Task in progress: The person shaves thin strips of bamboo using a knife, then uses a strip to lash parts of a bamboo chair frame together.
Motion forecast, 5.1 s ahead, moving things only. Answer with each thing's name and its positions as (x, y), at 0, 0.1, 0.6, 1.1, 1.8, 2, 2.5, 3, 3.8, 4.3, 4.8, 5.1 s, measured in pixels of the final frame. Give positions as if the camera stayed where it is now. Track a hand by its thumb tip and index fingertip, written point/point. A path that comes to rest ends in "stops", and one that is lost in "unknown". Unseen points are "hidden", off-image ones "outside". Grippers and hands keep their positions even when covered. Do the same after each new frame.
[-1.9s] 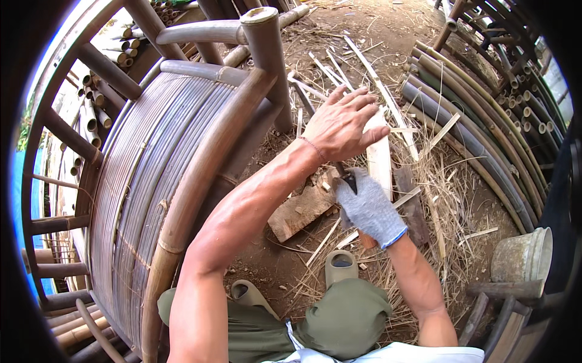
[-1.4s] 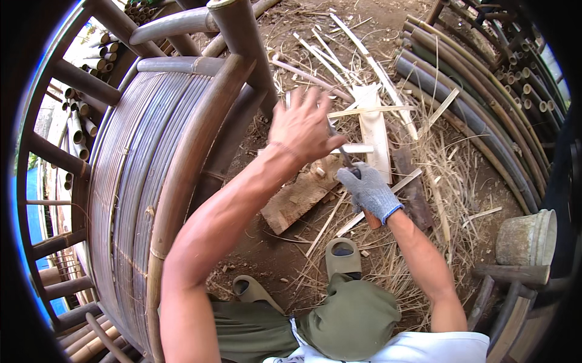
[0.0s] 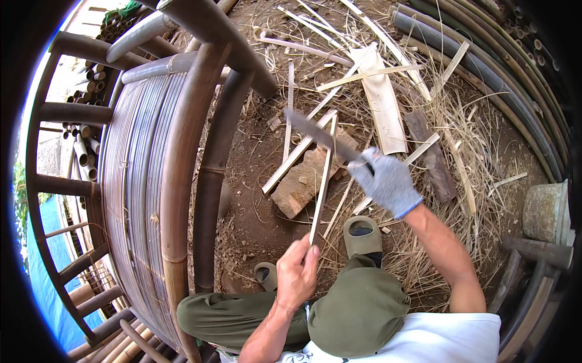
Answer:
large knife with orange-brown handle: (336, 147) (362, 109) (315, 201) (312, 189) (346, 149) (328, 151) (305, 193) (368, 98) (389, 109) (349, 153) (384, 154) (348, 159)
thin shaved bamboo strip: (323, 181) (328, 192) (309, 154) (292, 169) (217, 224) (267, 264) (297, 168) (313, 207) (322, 205) (343, 179) (292, 158) (318, 175)
left hand: (314, 247)/(313, 233) (311, 266)/(312, 251) (307, 221)/(311, 205) (298, 233)/(296, 219) (268, 216)/(253, 207) (310, 206)/(296, 197) (295, 230)/(297, 218) (301, 269)/(303, 255) (308, 265)/(313, 248) (343, 191)/(335, 160) (302, 163)/(289, 137) (332, 184)/(306, 169)
right hand: (350, 165)/(367, 166) (376, 130)/(387, 142) (331, 221)/(348, 204) (334, 210)/(353, 197) (342, 175)/(349, 190) (313, 175)/(317, 189) (325, 212)/(345, 199) (377, 125)/(389, 141) (388, 119)/(373, 138) (332, 200)/(333, 188) (388, 210)/(386, 198) (374, 226)/(368, 205)

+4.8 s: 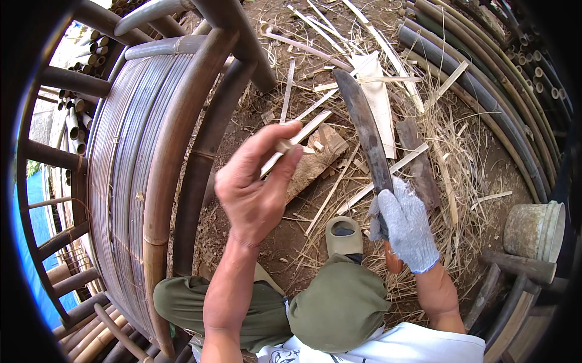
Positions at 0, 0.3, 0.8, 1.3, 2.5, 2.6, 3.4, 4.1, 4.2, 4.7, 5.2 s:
large knife with orange-brown handle: (375, 156) (342, 155) (327, 162) (328, 160) (330, 131) (325, 128) (372, 159) (321, 173) (290, 172) (309, 175) (326, 163)
thin shaved bamboo strip: (291, 146) (312, 167) (314, 171) (321, 174) (330, 127) (325, 128) (337, 158) (278, 157) (287, 162) (283, 165) (287, 167)
thin pale bamboo sliver: hidden hidden hidden hidden hidden hidden hidden (329, 122) (320, 129) (276, 169) (313, 201)
left hand: (299, 152)/(291, 126) (324, 178)/(302, 159) (321, 187)/(312, 172) (328, 184)/(318, 165) (344, 67)/(330, 77) (347, 66)/(333, 72) (425, 185)/(407, 180) (228, 165)/(244, 193) (233, 177)/(251, 207) (226, 179)/(250, 212) (237, 184)/(254, 218)
right hand: (375, 210)/(373, 199) (362, 220)/(357, 201) (354, 236)/(353, 218) (359, 240)/(353, 217) (346, 160)/(354, 165) (346, 159)/(353, 165) (370, 205)/(375, 194) (326, 197)/(337, 199) (310, 200)/(321, 197) (318, 181)/(328, 185) (330, 177)/(340, 192)

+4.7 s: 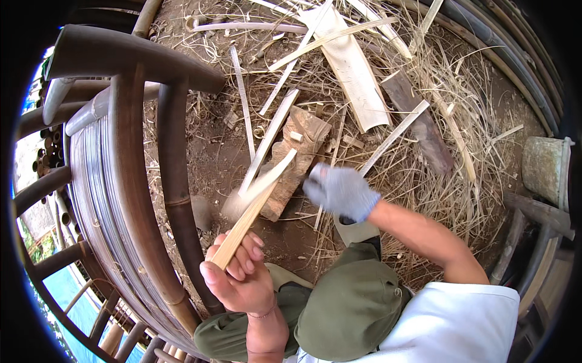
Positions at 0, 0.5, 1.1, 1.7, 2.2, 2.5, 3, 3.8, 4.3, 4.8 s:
large knife with orange-brown handle: (296, 177) (312, 152) (299, 221) (301, 152) (283, 213) (324, 100) (299, 157) (364, 132) (317, 120) (352, 79)
thin shaved bamboo strip: (250, 213) (255, 216) (287, 189) (302, 225) (288, 205) (288, 224) (296, 216) (282, 174) (311, 166) (312, 159)
thin pale bamboo sliver: (255, 189) (309, 202) (414, 163) (411, 146) (404, 133) (400, 126) stops
left hand: (194, 269)/(235, 279) (207, 266)/(243, 281) (300, 254)/(307, 241) (304, 288)/(309, 274) (291, 270)/(310, 270) (299, 288)/(303, 271) (308, 279)/(308, 264) (291, 219)/(293, 214) (308, 201)/(306, 193) (308, 199)/(306, 192)
right hand: (307, 182)/(321, 179) (321, 168)/(338, 178) (326, 231)/(326, 203) (318, 170)/(346, 169) (304, 230)/(328, 206) (335, 142)/(351, 143) (314, 170)/(338, 160) (365, 190)/(371, 150) (326, 154)/(337, 145) (322, 151)/(332, 139)

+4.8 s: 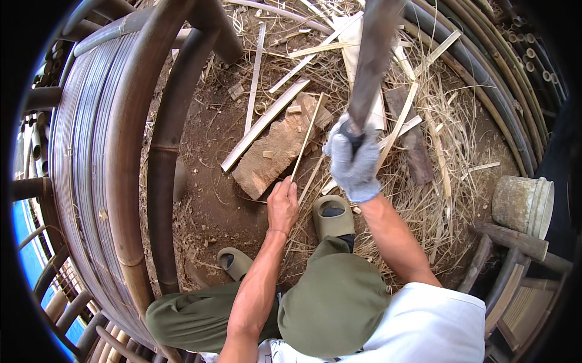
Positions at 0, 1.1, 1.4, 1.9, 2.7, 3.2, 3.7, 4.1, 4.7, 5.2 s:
large knife with orange-brown handle: (367, 77) (323, 109) (324, 106) (333, 120) (302, 136) (292, 129) (310, 138) (328, 129) (493, 78) outside
thin shaved bamboo strip: (305, 145) (309, 148) (315, 146) (225, 132) (251, 167) (250, 161) (262, 157) (109, 198) (32, 232) (39, 235)
left hand: (293, 184)/(291, 177) (294, 180)/(291, 172) (302, 189)/(299, 183) (255, 137)/(253, 132) (257, 169)/(244, 152) (253, 167)/(246, 157) (258, 163)/(253, 155) unknown
right hand: (325, 132)/(334, 125) (323, 135)/(331, 139) (327, 142)/(338, 144) (338, 161)/(345, 146) (315, 158)/(323, 155) (312, 163)/(318, 152) (322, 157)/(329, 154) (334, 151)/(340, 149) (478, 108)/(473, 103) (167, 66)/(215, 35)

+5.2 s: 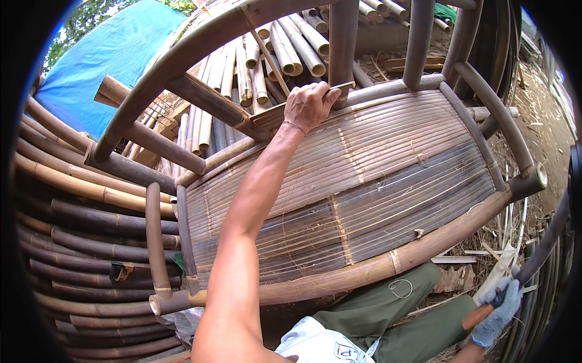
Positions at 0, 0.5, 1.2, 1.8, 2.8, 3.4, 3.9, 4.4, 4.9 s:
large knife with orange-brown handle: (532, 265) (439, 158) (347, 140) (409, 173) (292, 124) (332, 98) (385, 153) stops
thin shaved bamboo strip: (300, 103) (310, 103) (298, 103) (284, 106) (278, 111) (285, 109) (292, 106) stops
thin reddish lashing band: hidden hidden hidden hidden hidden (297, 114) (306, 115) (297, 85) (291, 101)
left hand: (341, 90)/(325, 94) (324, 97)/(315, 96) (326, 95)/(318, 93) (323, 84)/(319, 86) (272, 172)/(263, 155) (273, 133)/(260, 107) (328, 150)/(326, 150) (259, 79)/(261, 76) (280, 88)/(276, 71)
right hand: (516, 279)/(515, 271) (402, 189)/(422, 164) (348, 172)/(365, 141) (386, 201)/(409, 175) (322, 169)/(310, 138) (347, 156)/(348, 141) (393, 181)/(397, 151) (405, 101)/(397, 105) (298, 79)/(294, 77)

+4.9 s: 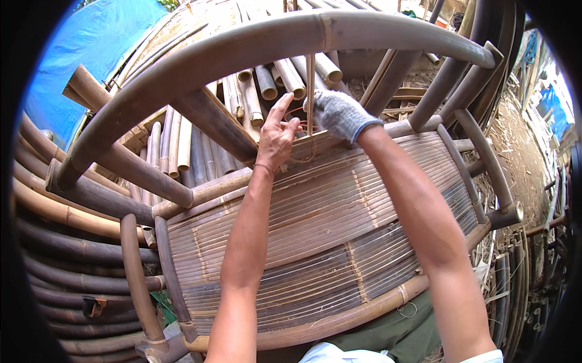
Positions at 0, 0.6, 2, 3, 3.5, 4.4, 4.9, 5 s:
large knife with orange-brown handle: (409, 201) (409, 201) (409, 201) (410, 208) (388, 145) (494, 342) (456, 344) (456, 334)
thin shaved bamboo strip: (305, 143) (305, 143) (312, 136) (314, 133) (310, 133) hidden hidden hidden
thin reddish lashing band: (301, 132) (314, 114) (330, 142) (318, 146) (313, 148) hidden hidden hidden
left hand: (296, 118)/(291, 97) (302, 145)/(303, 145) (309, 151)/(296, 134) (309, 143)/(294, 130) (304, 143)/(292, 131) (458, 278)/(457, 276) (426, 275)/(426, 271) (438, 283)/(439, 281)
right hand: (316, 110)/(311, 106) (313, 154)/(313, 144) (386, 155)/(385, 163) (415, 252)/(433, 231) (404, 194)/(408, 170) (479, 344)/(481, 341) (435, 354)/(436, 351) (436, 345)/(438, 341)

